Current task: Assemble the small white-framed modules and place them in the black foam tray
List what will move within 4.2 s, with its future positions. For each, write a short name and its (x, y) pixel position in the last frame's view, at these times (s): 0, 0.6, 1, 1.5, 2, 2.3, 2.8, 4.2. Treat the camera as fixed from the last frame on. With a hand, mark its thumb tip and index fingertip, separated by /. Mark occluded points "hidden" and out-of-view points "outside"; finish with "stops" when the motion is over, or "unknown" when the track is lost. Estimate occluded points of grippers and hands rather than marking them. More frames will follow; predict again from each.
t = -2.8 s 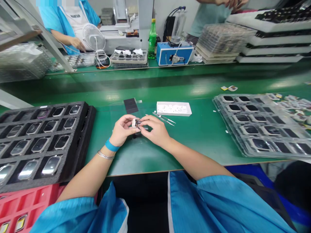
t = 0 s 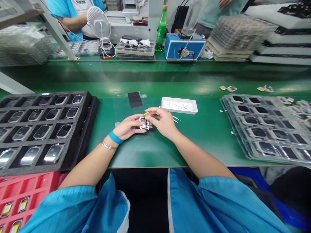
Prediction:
white-framed module with yellow battery: (144, 124) (132, 116) (133, 118) (133, 118) (140, 122) (139, 123) (139, 123) (140, 118)
left hand: (145, 123)/(146, 118) (134, 114)/(133, 112) (135, 114)/(134, 113) (135, 115)/(134, 113) (144, 119)/(142, 118) (145, 119)/(142, 118) (143, 120)/(141, 118) (141, 117)/(143, 112)
right hand: (146, 117)/(144, 112) (140, 122)/(140, 123) (137, 128)/(138, 129) (138, 129)/(138, 130) (142, 122)/(145, 122) (141, 122)/(145, 121) (141, 123)/(142, 122) (142, 120)/(140, 123)

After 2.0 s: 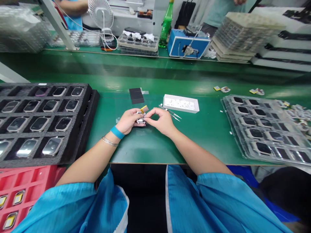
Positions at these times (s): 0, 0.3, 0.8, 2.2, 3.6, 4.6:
white-framed module with yellow battery: (141, 118) (141, 119) (140, 119) (141, 114) outside hidden
sheet of black adhesive pads: (137, 96) (137, 96) (137, 96) (137, 96) (137, 96) (128, 154)
clear plastic backing film: (140, 128) (140, 128) (140, 128) (140, 128) (140, 128) (148, 131)
left hand: (146, 116)/(143, 114) (147, 116)/(144, 115) (145, 116)/(142, 115) (142, 113)/(145, 108) outside (141, 137)/(142, 112)
right hand: (144, 118)/(147, 118) (143, 119)/(147, 117) (143, 119)/(144, 118) (143, 117)/(141, 119) (139, 128)/(136, 120) (146, 123)/(149, 127)

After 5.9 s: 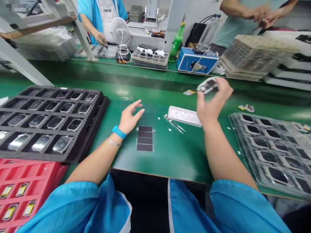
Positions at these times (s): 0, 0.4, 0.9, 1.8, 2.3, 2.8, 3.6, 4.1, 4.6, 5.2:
white-framed module with yellow battery: (208, 85) (152, 121) (153, 121) (154, 120) (154, 120) (155, 120) (154, 121) (151, 118) (152, 120) (154, 127)
left hand: (145, 110)/(142, 101) (152, 121)/(157, 119) (156, 132)/(152, 117) (157, 129)/(152, 116) (157, 128)/(152, 114) (155, 125)/(152, 114) (156, 127)/(154, 116) (152, 121)/(149, 111) (152, 123)/(153, 115) (155, 127)/(158, 123)
right hand: (198, 95)/(210, 80) (153, 126)/(151, 115) (155, 125)/(154, 126) (156, 124)/(153, 125) (160, 123)/(157, 124) (166, 117)/(164, 117) (159, 122)/(158, 122) (154, 123)/(155, 119) (161, 119)/(161, 116) (156, 121)/(154, 119)

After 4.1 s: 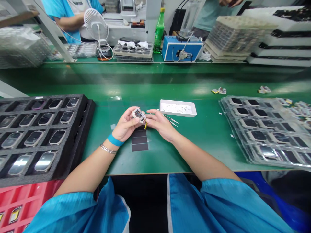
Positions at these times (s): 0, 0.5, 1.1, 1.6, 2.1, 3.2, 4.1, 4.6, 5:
white-framed module with yellow battery: (139, 116) (141, 118) (145, 125) (143, 125) (136, 120) (136, 121) (141, 127) (142, 127) (143, 125)
left hand: (141, 119)/(138, 109) (143, 120)/(142, 112) (147, 124)/(149, 119) (144, 120)/(145, 118) (136, 116)/(135, 115) (137, 116)/(137, 115) (145, 122)/(147, 119) (145, 122)/(147, 120) (148, 127)/(148, 119)
right hand: (144, 121)/(145, 115) (150, 115)/(151, 112) (147, 118)/(144, 116) (146, 117)/(145, 112) (146, 125)/(144, 124) (146, 123)/(147, 125) (143, 126)/(149, 123) (144, 122)/(146, 117) (146, 119)/(146, 120)

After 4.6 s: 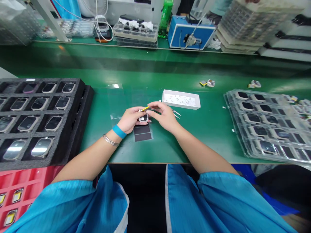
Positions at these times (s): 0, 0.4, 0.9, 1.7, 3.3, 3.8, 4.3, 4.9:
white-framed module with yellow battery: (210, 83) (210, 83) (210, 83) (210, 83) hidden (197, 78) (191, 111) (174, 110)
right hand: (146, 112)/(148, 108) (148, 109)/(148, 110) (146, 113)/(144, 116) (144, 117)/(143, 104) (196, 71)/(197, 67) (190, 76)/(194, 74) (145, 112)/(153, 99) (144, 111)/(145, 110)

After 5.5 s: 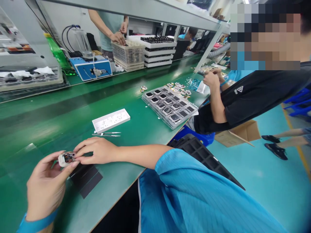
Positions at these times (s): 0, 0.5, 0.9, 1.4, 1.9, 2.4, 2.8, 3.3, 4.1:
white-framed module with yellow battery: (67, 159) (67, 159) (53, 165) (47, 168) (27, 178) (31, 177) (32, 179) (53, 175) (39, 182)
left hand: (79, 163)/(63, 153) (80, 159)/(65, 152) (81, 161)/(67, 151) (76, 161)/(65, 149) (59, 165)/(59, 149) (51, 169)/(53, 155) (62, 165)/(63, 154) (74, 165)/(80, 150) (68, 157)/(64, 159)
right hand: (77, 160)/(75, 161) (78, 157)/(77, 158) (77, 158)/(76, 160) (82, 149)/(82, 153) (91, 131)/(90, 131) (73, 171)/(77, 161) (71, 156)/(72, 147) (74, 154)/(69, 149) (86, 157)/(85, 158)

